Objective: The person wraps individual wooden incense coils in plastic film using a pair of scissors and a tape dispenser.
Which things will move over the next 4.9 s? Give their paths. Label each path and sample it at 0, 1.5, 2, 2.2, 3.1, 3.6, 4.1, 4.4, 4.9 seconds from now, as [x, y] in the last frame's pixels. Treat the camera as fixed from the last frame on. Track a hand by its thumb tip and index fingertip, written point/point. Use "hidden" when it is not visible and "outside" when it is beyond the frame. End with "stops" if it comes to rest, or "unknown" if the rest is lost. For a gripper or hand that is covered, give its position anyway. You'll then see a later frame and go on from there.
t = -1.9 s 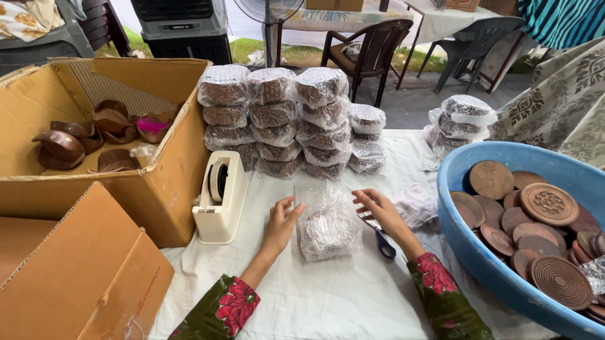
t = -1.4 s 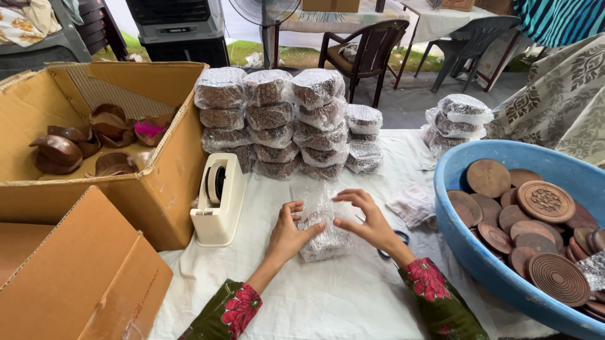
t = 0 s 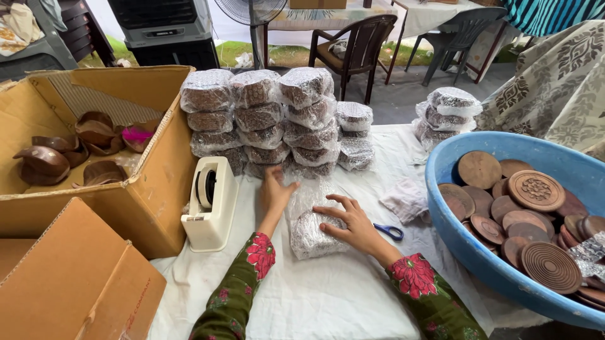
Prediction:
left hand: [299, 182]/[279, 168] [316, 172]/[312, 173] [314, 176]/[306, 174] [303, 186]/[301, 174] [308, 173]/[307, 171] [318, 199]/[321, 192] [321, 199]/[319, 183] [296, 189]/[277, 178] [307, 194]/[283, 185]

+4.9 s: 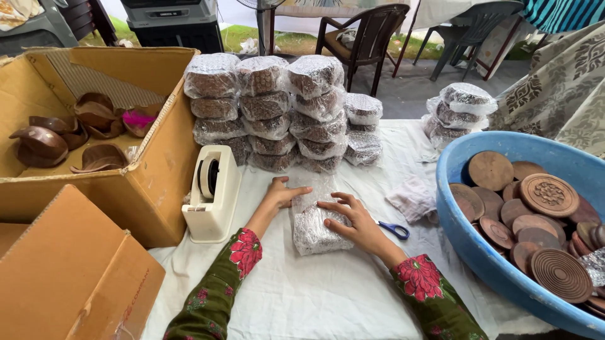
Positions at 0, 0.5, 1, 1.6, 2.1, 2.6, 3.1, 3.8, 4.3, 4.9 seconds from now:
left hand: [310, 189]/[286, 179] [314, 187]/[309, 184] [314, 183]/[316, 180] [310, 183]/[309, 181] [309, 184]/[309, 184] [313, 186]/[316, 183] [311, 189]/[316, 185] [325, 218]/[331, 196] [324, 226]/[324, 186] [336, 248]/[328, 200]
right hand: [325, 224]/[319, 206] [324, 225]/[317, 206] [324, 224]/[318, 205] [333, 211]/[322, 197] [329, 198]/[316, 191] [330, 199]/[329, 192] [326, 201]/[345, 183] [332, 208]/[327, 195] [330, 228]/[328, 199] [330, 224]/[330, 208]

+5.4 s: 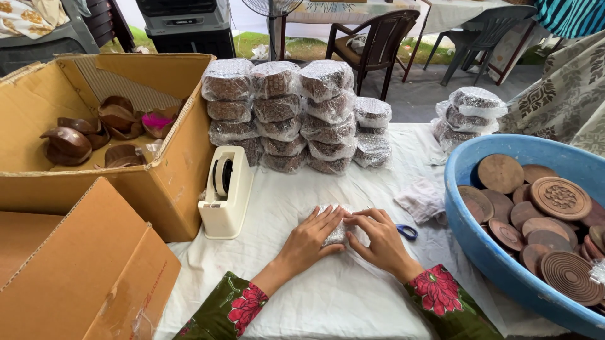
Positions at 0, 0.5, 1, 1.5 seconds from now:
bubble-wrapped wooden piece: [334, 229] [335, 228] [334, 223] [333, 213]
left hand: [343, 250]/[340, 210] [342, 247]/[341, 217] [342, 242]/[338, 213] [353, 230]/[344, 205]
right hand: [348, 234]/[346, 222] [346, 243]/[345, 231] [347, 235]/[342, 226] [353, 221]/[350, 214]

